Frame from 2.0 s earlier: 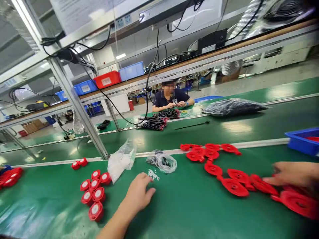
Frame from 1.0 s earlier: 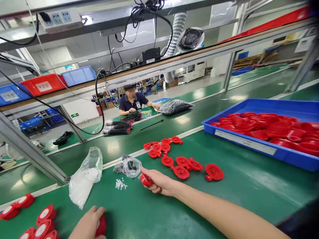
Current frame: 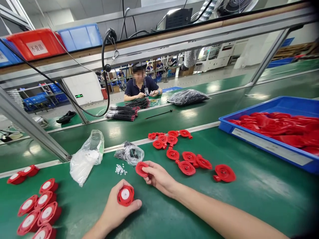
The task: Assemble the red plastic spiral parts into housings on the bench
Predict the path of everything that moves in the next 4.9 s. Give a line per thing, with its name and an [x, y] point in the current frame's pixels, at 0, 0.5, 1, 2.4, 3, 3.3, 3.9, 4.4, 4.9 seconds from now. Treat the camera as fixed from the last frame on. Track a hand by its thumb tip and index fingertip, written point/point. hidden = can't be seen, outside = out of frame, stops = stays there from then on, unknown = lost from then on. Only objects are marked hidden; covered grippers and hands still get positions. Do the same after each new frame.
red housing with white core: [126, 195] [125, 194] [122, 195] [143, 197] stops
red spiral cover with spout: [143, 169] [133, 174] [128, 195] [145, 192] stops
red housing with white core: [48, 186] [48, 186] [48, 186] [48, 186] [77, 183] [111, 187] [113, 181] [121, 194] [122, 199]
red spiral cover with spout: [159, 144] [159, 144] [159, 144] [159, 144] [158, 153] [157, 153] [157, 151] [138, 183] [126, 201]
left hand: [140, 202]/[132, 195] [140, 200]/[133, 192] [138, 199]/[132, 195] [115, 184]/[114, 173] [82, 198]/[85, 190] [111, 197]/[115, 186] [119, 183]/[119, 171] [134, 196]/[127, 192] [131, 205]/[126, 200]
right hand: [141, 169]/[141, 166] [139, 178]/[131, 167] [136, 209]/[126, 188] [149, 175]/[145, 163] [155, 154]/[159, 150] [155, 155]/[155, 147] [153, 154]/[153, 151] [140, 189]/[133, 170] [133, 214]/[123, 193]

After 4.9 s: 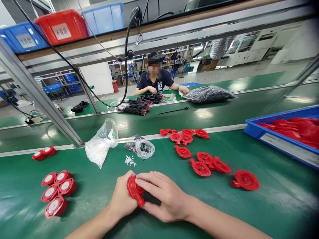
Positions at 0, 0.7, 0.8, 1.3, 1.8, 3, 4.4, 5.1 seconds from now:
red housing with white core: [131, 187] [130, 189] [131, 190] [137, 185] [139, 179] stops
red spiral cover with spout: [136, 189] [135, 190] [136, 191] [142, 186] [146, 186] [146, 186] hidden hidden
red housing with white core: [62, 177] [62, 177] [62, 177] [62, 177] [62, 177] [128, 176] [135, 203] [130, 200]
red spiral cover with spout: [183, 152] [183, 152] [183, 152] [183, 152] [180, 150] [172, 146] [141, 204] [135, 202]
left hand: [140, 193]/[136, 188] [140, 191]/[134, 188] [141, 192]/[135, 190] [147, 193]/[143, 173] [109, 171]/[106, 162] [132, 183]/[130, 168] [152, 220]/[159, 206] [148, 214]/[153, 200]
right hand: [144, 202]/[135, 182] [142, 209]/[134, 186] [140, 213]/[134, 187] [139, 198]/[138, 178] [174, 151]/[178, 149] [169, 145]/[168, 145] [145, 238]/[134, 198] outside/[135, 195]

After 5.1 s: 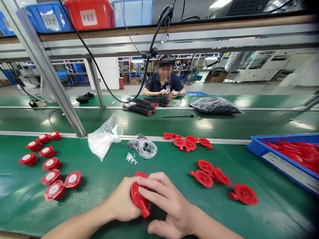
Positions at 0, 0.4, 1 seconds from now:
red housing with white core: [135, 194] [134, 193] [139, 184]
red spiral cover with spout: [141, 197] [141, 195] [146, 183]
left hand: [148, 210]/[154, 197] [147, 203]/[149, 195] [145, 193]/[143, 175]
right hand: [151, 235]/[141, 190] [144, 226]/[139, 190] [142, 209]/[142, 166]

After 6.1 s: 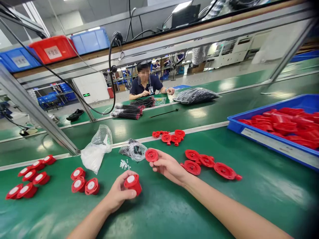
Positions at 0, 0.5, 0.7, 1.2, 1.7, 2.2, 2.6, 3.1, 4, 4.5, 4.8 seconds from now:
red housing with white core: [132, 183] [128, 178] [127, 178] [132, 186] [132, 187] [130, 193] [132, 194] [141, 189] [145, 190] stops
red spiral cover with spout: [152, 155] [143, 163] [143, 165] [135, 182] [135, 186] [134, 192] [132, 192] [143, 185] [147, 185] stops
red housing with white core: [92, 187] [92, 187] [92, 187] [92, 187] [92, 187] [92, 187] [92, 187] [92, 187] [117, 184] [129, 182] [129, 181]
red spiral cover with spout: [192, 167] [192, 167] [192, 167] [192, 167] [192, 167] [192, 167] [192, 167] [192, 167] [172, 166] [159, 155] [155, 157]
left hand: [139, 195]/[137, 180] [137, 178]/[135, 180] [133, 176]/[135, 176] [141, 193]/[140, 183] [143, 191]/[139, 185] [148, 203]/[144, 196] [142, 199]/[139, 198] [145, 194]/[141, 177] [114, 191]/[123, 178] [138, 191]/[133, 181] [139, 191]/[135, 182]
right hand: [152, 163]/[148, 153] [146, 168]/[142, 157] [146, 168]/[141, 158] [142, 195]/[134, 175] [140, 201]/[130, 177] [135, 207]/[129, 180] [137, 205]/[129, 184] [155, 190]/[147, 169] [167, 167]/[174, 164] [157, 148]/[156, 154] [152, 156]/[151, 156]

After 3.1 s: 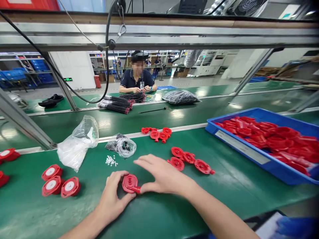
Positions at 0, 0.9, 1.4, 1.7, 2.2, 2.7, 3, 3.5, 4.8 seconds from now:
red housing with white core: [70, 187] [102, 183] [117, 181] [118, 181] [120, 193] [115, 198] [114, 198] [112, 202] [110, 210]
red spiral cover with spout: [176, 163] [160, 162] [149, 152] [146, 154] [129, 179] [121, 197] [120, 198] [119, 202] [122, 208]
left hand: [132, 191]/[129, 174] [98, 190]/[109, 176] [125, 189]/[121, 179] [127, 190]/[123, 180] [130, 206]/[129, 195] [134, 213]/[139, 188] [135, 212]/[137, 189] [130, 211]/[131, 199] [126, 214]/[120, 206]
right hand: [143, 187]/[137, 166] [154, 163]/[161, 160] [147, 144]/[146, 150] [143, 153]/[142, 153] [133, 186]/[126, 172] [131, 212]/[119, 189] [131, 213]/[120, 191] [131, 215]/[120, 199] [134, 217]/[122, 210]

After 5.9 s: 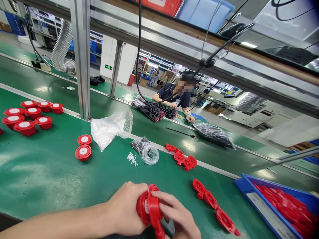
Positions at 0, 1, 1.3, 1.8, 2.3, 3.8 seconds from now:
red housing with white core: [144, 207] [141, 204] [140, 203] [140, 202] [140, 198] [142, 202]
red spiral cover with spout: [154, 210] [149, 208] [148, 206] [148, 205] [148, 200] [152, 204]
left hand: [150, 220]/[146, 209] [146, 213]/[143, 206] [146, 211]/[142, 205] [153, 225]/[153, 215] [158, 227]/[150, 214] [163, 229]/[158, 211]
right hand: [161, 227]/[160, 207] [160, 224]/[154, 210] [159, 220]/[153, 207] [156, 229]/[154, 197] outside/[153, 190] outside/[159, 193]

